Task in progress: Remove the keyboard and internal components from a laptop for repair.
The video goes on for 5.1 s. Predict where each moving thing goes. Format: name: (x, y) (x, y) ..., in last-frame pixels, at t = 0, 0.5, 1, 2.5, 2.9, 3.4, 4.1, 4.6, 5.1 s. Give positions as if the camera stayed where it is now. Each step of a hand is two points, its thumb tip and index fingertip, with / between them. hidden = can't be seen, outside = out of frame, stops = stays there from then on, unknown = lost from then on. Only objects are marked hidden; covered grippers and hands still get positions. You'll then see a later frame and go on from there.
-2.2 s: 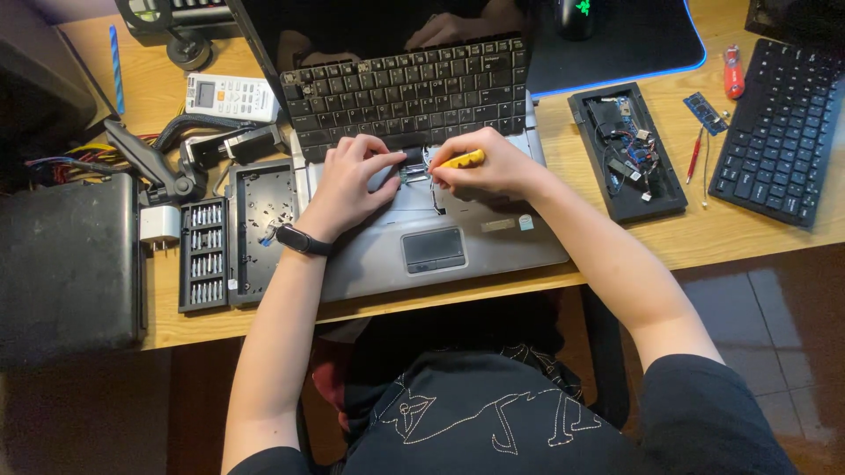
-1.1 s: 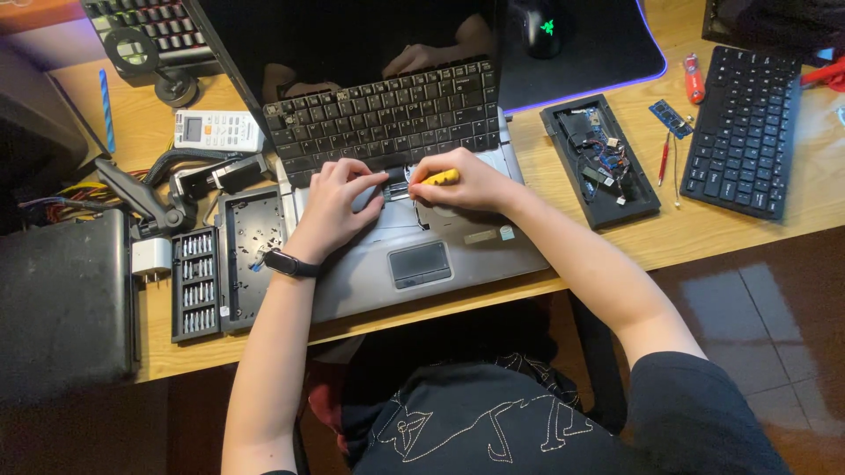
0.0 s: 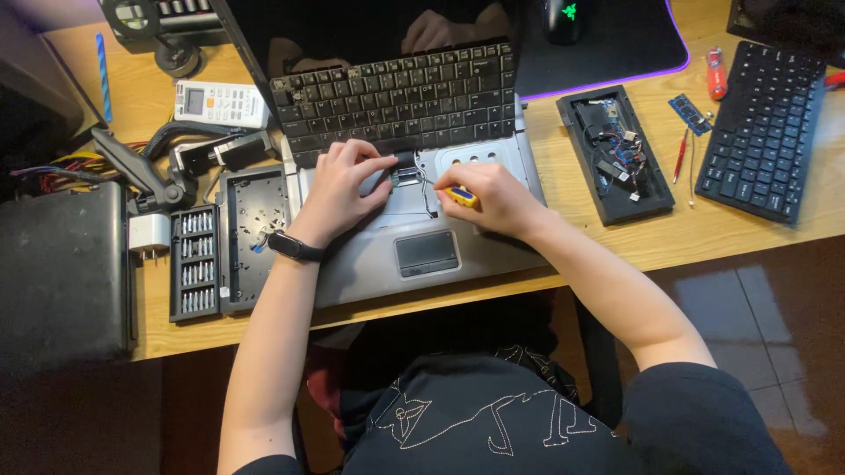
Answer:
yellow-handled screwdriver: (458, 195) (447, 198) (446, 188) (606, 54) (549, 32) (530, 82) (774, 126) outside outside
black laptop keyboard: (395, 102) (395, 102) (395, 102) (395, 102) (397, 98) (403, 105) (633, 79) (804, 101) (790, 116)
left hand: (388, 188)/(393, 164) (389, 187)/(395, 162) (391, 184)/(397, 160) (388, 185)/(388, 143) (390, 185)/(391, 163) (390, 184)/(390, 165) (387, 183)/(401, 166) stops
right hand: (442, 200)/(442, 188) (431, 201)/(432, 191) (431, 194)/(432, 184) (586, 19)/(567, 34) (521, 32)/(530, 27) (496, 66)/(506, 59) (762, 107)/(765, 113) outside outside

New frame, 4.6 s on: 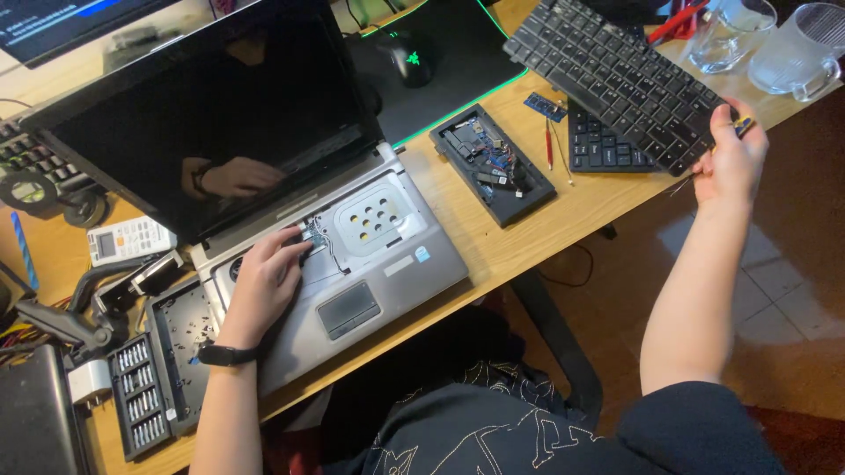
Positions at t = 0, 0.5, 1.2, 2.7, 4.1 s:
yellow-handled screwdriver: (733, 135) (745, 130) (539, 103) (397, 255) (434, 279)
black laptop keyboard: (615, 82) (622, 92) (610, 108) stops
left hand: (298, 265)/(307, 246) (301, 263)/(311, 245) (299, 265)/(308, 247) (320, 295)/(317, 265) (361, 352)/(377, 320)
right hand: (723, 105)/(721, 98) (731, 108)/(726, 116) (525, 110)/(536, 99) (392, 264)/(387, 251) (445, 298)/(430, 281)

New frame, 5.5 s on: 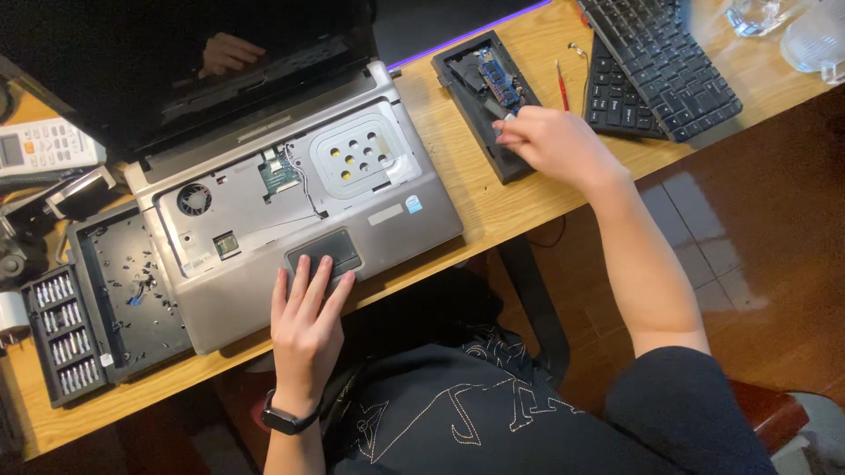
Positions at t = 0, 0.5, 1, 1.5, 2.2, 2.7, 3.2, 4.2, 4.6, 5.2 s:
yellow-handled screwdriver: hidden (498, 164) (433, 224) (418, 248) (405, 251) (409, 249) (405, 256) (411, 255) (413, 257) (405, 249)
small dark circuit board with metal ports: (499, 111) (428, 188) (368, 252) (363, 253) (348, 252) (349, 253) (351, 257) (354, 257) (351, 260) (345, 261)
left hand: (323, 298)/(347, 269) (362, 280)/(356, 253) (357, 267)/(356, 241) (351, 264)/(349, 241) (342, 266)/(350, 250) (339, 267)/(348, 249) (343, 267)/(348, 254) (342, 271)/(355, 258) (342, 274)/(350, 256) (335, 273)/(347, 262)
right hand: (507, 145)/(504, 129) (456, 171)/(440, 181) (393, 236)/(376, 235) (380, 247)/(366, 235) (367, 254)/(367, 256) (367, 255)/(363, 256) (368, 259)/(365, 259) (369, 260)/(374, 263) (371, 258)/(371, 263) (365, 258)/(366, 264)

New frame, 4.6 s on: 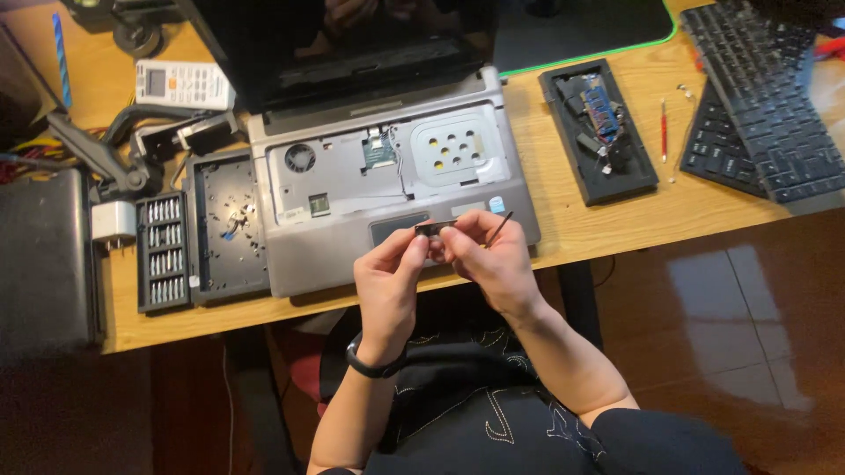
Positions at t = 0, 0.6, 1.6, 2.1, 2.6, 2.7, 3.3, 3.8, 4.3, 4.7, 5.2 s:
yellow-handled screwdriver: (491, 240) (483, 232) (482, 250) (481, 274) (486, 257) (485, 256) (473, 252) (469, 243) (494, 253) (465, 272) (462, 273)
small dark circuit board with metal ports: (434, 228) (425, 229) (411, 251) (403, 254) (414, 264) (416, 261) (402, 252) (395, 248) (426, 251) (389, 235) (398, 240)
left hand: (422, 240)/(432, 225) (412, 239)/(425, 232) (409, 269)/(394, 242) (405, 270)/(389, 242) (419, 291)/(396, 252) (356, 280)/(326, 241) (102, 309)/(60, 300) (316, 281)/(298, 250) (426, 267)/(416, 237) (392, 254)/(379, 225) (398, 259)/(384, 233)
right hand: (451, 232)/(449, 237) (443, 232)/(441, 238) (449, 252)/(433, 240) (441, 267)/(428, 231) (438, 262)/(428, 246) (439, 258)/(431, 245) (428, 253)/(418, 239) (424, 245)/(411, 230) (453, 253)/(438, 225) (450, 269)/(441, 219) (445, 272)/(435, 233)

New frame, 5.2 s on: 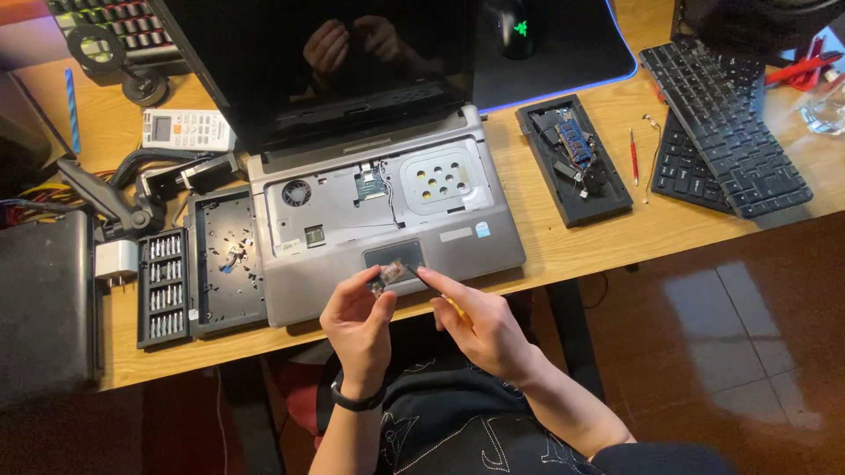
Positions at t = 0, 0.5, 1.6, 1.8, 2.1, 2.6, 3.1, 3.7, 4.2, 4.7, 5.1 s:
yellow-handled screwdriver: (450, 305) (480, 276) (512, 191) (517, 178) (514, 170) (528, 172) (439, 186) (434, 152) (440, 155) (420, 154) (417, 143)
small dark circuit board with metal ports: (388, 276) (407, 277) (570, 108) (575, 115) stops
left hand: (391, 294)/(376, 270) (411, 292)/(400, 265) (441, 276)/(436, 247) (436, 278)/(433, 250) (404, 287)/(401, 265) (412, 294)/(399, 255) (366, 162)/(360, 139) (353, 159)/(344, 133) (350, 163)/(342, 140) stops
right hand: (435, 305)/(423, 268) (455, 277)/(445, 261) (572, 135)/(572, 122) (514, 184)/(514, 160) (515, 185)/(518, 171) (527, 175)/(522, 156) (437, 174)/(420, 162) (422, 142)/(417, 119) (413, 158)/(408, 167) (399, 168)/(394, 168) (396, 162)/(392, 166)

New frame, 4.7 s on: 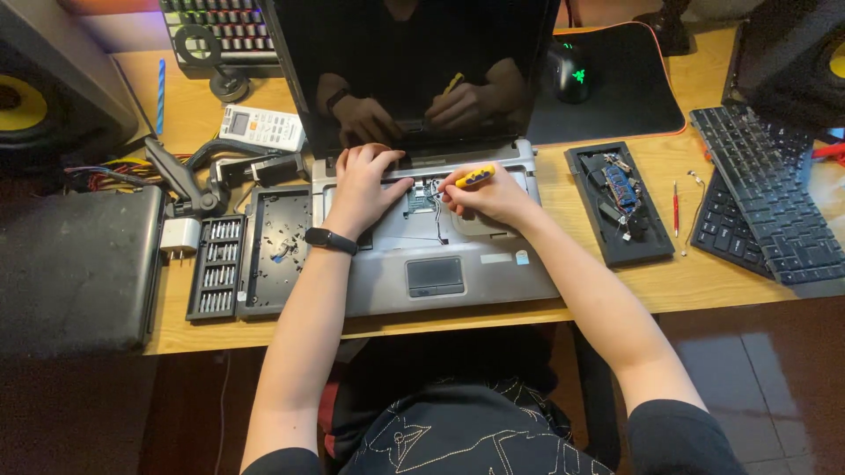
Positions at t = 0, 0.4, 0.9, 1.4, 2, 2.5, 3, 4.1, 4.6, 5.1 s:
yellow-handled screwdriver: (469, 179) (468, 169) (471, 179) (472, 187) (475, 185) (476, 190) (589, 337) (605, 392) (630, 390) (645, 208)
left hand: (409, 184)/(400, 156) (407, 182)/(401, 160) (406, 183)/(401, 163) (407, 183)/(401, 162) (406, 182)/(402, 161) (405, 183)/(404, 162) (404, 388)/(423, 364) (295, 393)/(257, 406) (290, 392)/(252, 376) (379, 195)/(386, 171)
right hand: (448, 190)/(442, 189) (446, 185)/(441, 187) (452, 188)/(455, 187) (454, 194)/(450, 195) (455, 196)/(451, 192) (458, 204)/(454, 198) (547, 348)/(529, 350) (603, 381)/(614, 375) (625, 377)/(630, 380) (656, 201)/(625, 225)

